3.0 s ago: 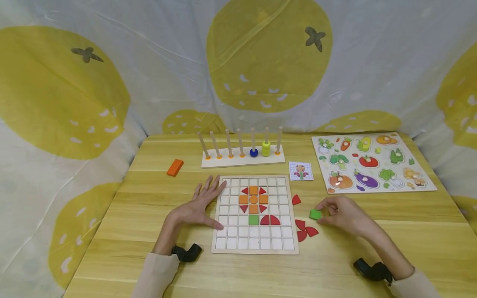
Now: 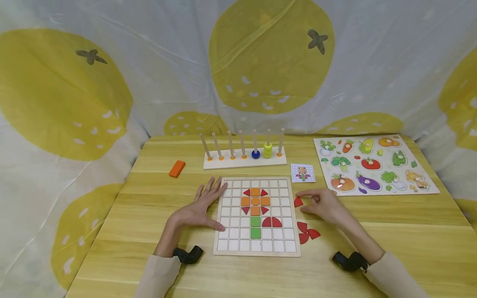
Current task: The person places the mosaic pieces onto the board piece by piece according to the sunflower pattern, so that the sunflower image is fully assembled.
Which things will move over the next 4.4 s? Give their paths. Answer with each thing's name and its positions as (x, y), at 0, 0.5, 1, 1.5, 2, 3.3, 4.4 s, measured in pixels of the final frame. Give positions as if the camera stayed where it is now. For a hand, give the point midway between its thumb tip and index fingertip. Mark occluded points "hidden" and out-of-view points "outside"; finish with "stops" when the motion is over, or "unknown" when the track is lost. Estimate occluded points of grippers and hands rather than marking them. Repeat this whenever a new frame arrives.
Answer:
red quarter-circle tile: (298, 202) (306, 207) (302, 213) (302, 210) (306, 210) (302, 212) (267, 233)
right hand: (294, 203) (301, 208) (301, 212) (297, 213) (300, 214) (294, 215) (260, 235)

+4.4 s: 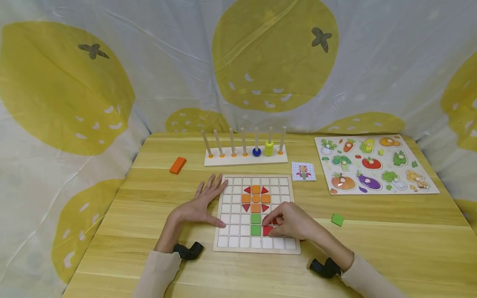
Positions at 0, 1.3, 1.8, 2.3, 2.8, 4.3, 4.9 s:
green square tile: (338, 219) (338, 219) (338, 219) (338, 219) (333, 222) (261, 240) (258, 240)
right hand: (261, 233) (259, 231) (291, 222) (339, 226) (330, 225) (257, 244) (252, 243)

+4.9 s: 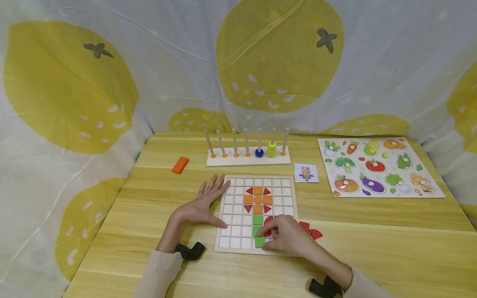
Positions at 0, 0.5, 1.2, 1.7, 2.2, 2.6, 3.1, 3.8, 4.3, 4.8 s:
red quarter-circle tile: (305, 225) (305, 225) (305, 225) (305, 225) (304, 224) (305, 219) (306, 217) (306, 216) (311, 213) (314, 211)
right hand: (254, 244) (253, 247) (253, 245) (293, 222) (300, 223) (301, 221) (303, 218) (300, 218) (303, 215) (309, 212)

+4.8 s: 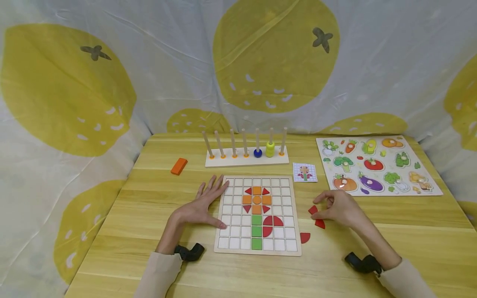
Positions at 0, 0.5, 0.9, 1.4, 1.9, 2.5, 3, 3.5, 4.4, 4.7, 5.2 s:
red quarter-circle tile: (313, 210) (310, 211) (308, 213) (305, 211) (256, 216) (247, 219) stops
right hand: (308, 212) (306, 213) (303, 215) (299, 214) (251, 221) (241, 222) (240, 223) (240, 222) (243, 219) (275, 214) (317, 225)

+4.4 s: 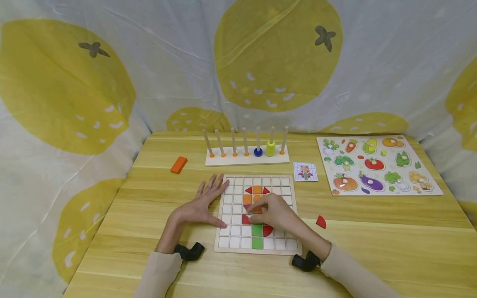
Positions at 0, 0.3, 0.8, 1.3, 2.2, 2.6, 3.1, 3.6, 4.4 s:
red quarter-circle tile: (321, 222) (321, 222) (322, 223) (313, 220) (311, 217) (310, 215) (311, 214) (314, 212) (245, 213)
right hand: (244, 219) (275, 214) (318, 225) (312, 224) (310, 221) (305, 217) (307, 217) (309, 214) (241, 216)

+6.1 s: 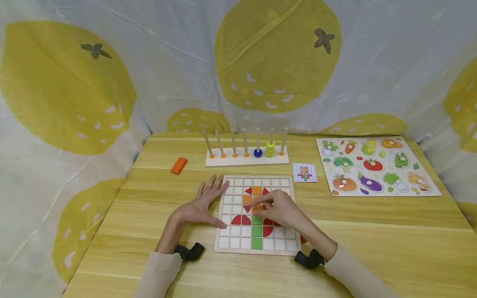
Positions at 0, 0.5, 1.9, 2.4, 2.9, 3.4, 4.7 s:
red quarter-circle tile: (303, 240) (303, 240) (309, 225) (310, 219) (260, 228) (246, 232) (247, 230)
right hand: (248, 213) (296, 223) (307, 229) (307, 223) (257, 232) (243, 236) (241, 233)

